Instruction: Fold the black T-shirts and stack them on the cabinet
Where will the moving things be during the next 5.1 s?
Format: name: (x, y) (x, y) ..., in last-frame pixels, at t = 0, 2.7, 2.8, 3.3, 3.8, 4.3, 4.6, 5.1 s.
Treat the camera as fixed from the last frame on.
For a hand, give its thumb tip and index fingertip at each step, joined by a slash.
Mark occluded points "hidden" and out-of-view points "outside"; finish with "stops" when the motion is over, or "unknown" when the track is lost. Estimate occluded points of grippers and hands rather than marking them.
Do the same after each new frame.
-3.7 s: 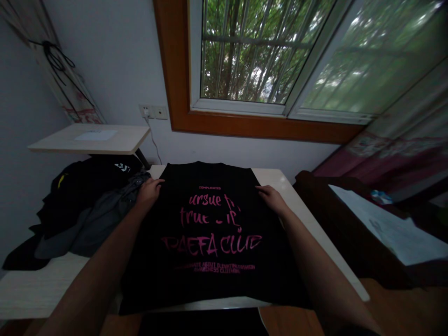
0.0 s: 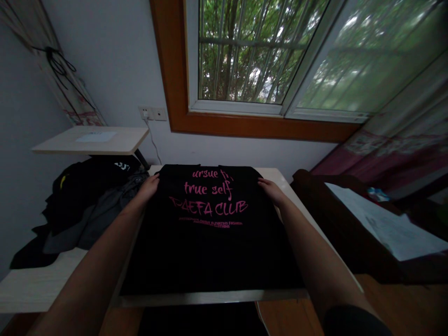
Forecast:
right hand: (258, 183)/(255, 179) (279, 222)/(277, 226) (278, 213)/(277, 217) (257, 198)/(258, 191) (255, 190)/(256, 184) (255, 188)/(256, 182) (254, 187)/(255, 181) (254, 183)/(255, 178)

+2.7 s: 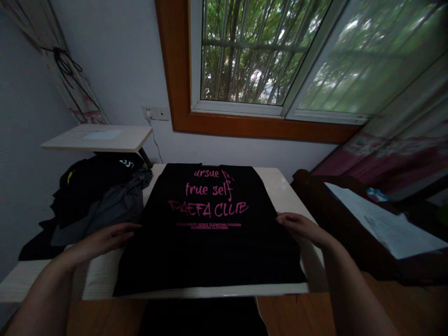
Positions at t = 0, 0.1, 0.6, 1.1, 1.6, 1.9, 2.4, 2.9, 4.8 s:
right hand: (279, 220)/(277, 223) (278, 211)/(278, 215) (258, 197)/(259, 190) (256, 189)/(257, 183) (256, 187)/(257, 181) (255, 186)/(256, 180) (255, 182)/(256, 177) (259, 194)/(259, 187) (266, 217)/(264, 215)

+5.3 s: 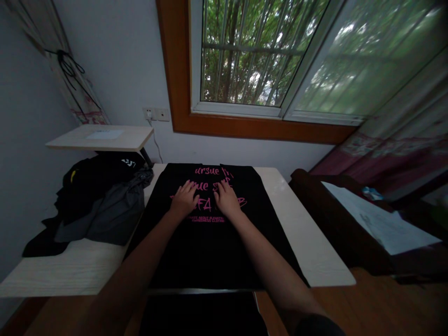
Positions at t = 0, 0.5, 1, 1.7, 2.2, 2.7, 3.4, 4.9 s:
left hand: (197, 197)/(197, 187) (182, 201)/(183, 193) (168, 202)/(169, 194) (156, 207)/(159, 200) (153, 213)/(155, 205) (150, 220)/(152, 211) (137, 241)/(150, 230) (175, 193)/(177, 186)
right hand: (216, 193)/(218, 184) (235, 198)/(235, 190) (259, 198)/(257, 193) (267, 203)/(271, 197) (268, 207)/(272, 203) (270, 213)/(274, 208) (275, 220)/(277, 215) (243, 192)/(242, 185)

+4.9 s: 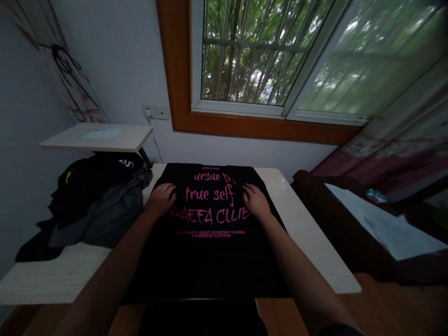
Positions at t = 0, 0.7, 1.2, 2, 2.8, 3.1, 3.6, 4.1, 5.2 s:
left hand: (174, 194)/(176, 187) (164, 189)/(163, 184) (179, 190)/(183, 179) (173, 199)/(178, 191) (166, 190)/(164, 181) (166, 188)/(164, 179) (166, 184)/(165, 176) (166, 181)/(164, 174) (166, 209)/(171, 200)
right hand: (245, 193)/(243, 187) (246, 195)/(243, 189) (246, 195)/(243, 189) (248, 198)/(244, 193) (257, 190)/(260, 184) (257, 188)/(260, 182) (257, 184)/(258, 178) (257, 181)/(257, 176) (265, 205)/(263, 197)

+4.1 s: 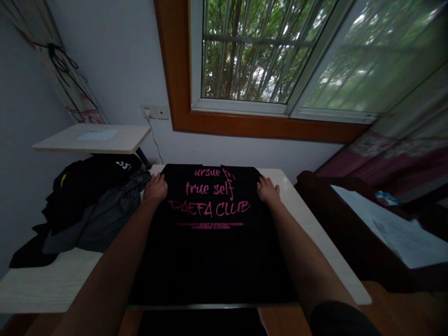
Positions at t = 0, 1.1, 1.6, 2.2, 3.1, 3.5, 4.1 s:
left hand: (165, 183)/(163, 175) (165, 212)/(170, 203) (169, 233)/(178, 222) (168, 233)/(177, 220) (168, 232)/(176, 218) (164, 228)/(170, 214) (160, 230)/(166, 219)
right hand: (259, 183)/(259, 177) (267, 208)/(265, 200) (247, 226)/(242, 216) (212, 264)/(205, 241) (256, 238)/(252, 221) (262, 233)/(260, 220) (274, 233)/(270, 223)

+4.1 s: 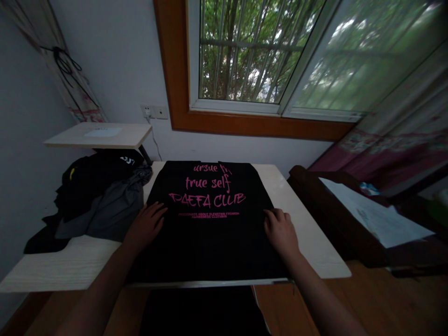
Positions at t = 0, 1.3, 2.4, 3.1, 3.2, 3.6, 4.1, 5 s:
black T-shirt with pink lettering: (209, 215) (208, 215) (208, 214) (199, 216) stops
left hand: (163, 219)/(168, 210) (150, 227)/(153, 222) (147, 223)/(152, 215) (209, 220)/(213, 212) (218, 222)/(221, 208) (220, 227)/(226, 209) (214, 218)/(219, 211) (215, 221)/(221, 215)
right hand: (267, 219)/(264, 211) (266, 221)/(262, 215) (269, 221)/(264, 213) (245, 199)/(239, 202) (240, 198)/(234, 201) (240, 197)/(236, 196) (258, 187)/(257, 183) (253, 176)/(253, 174)

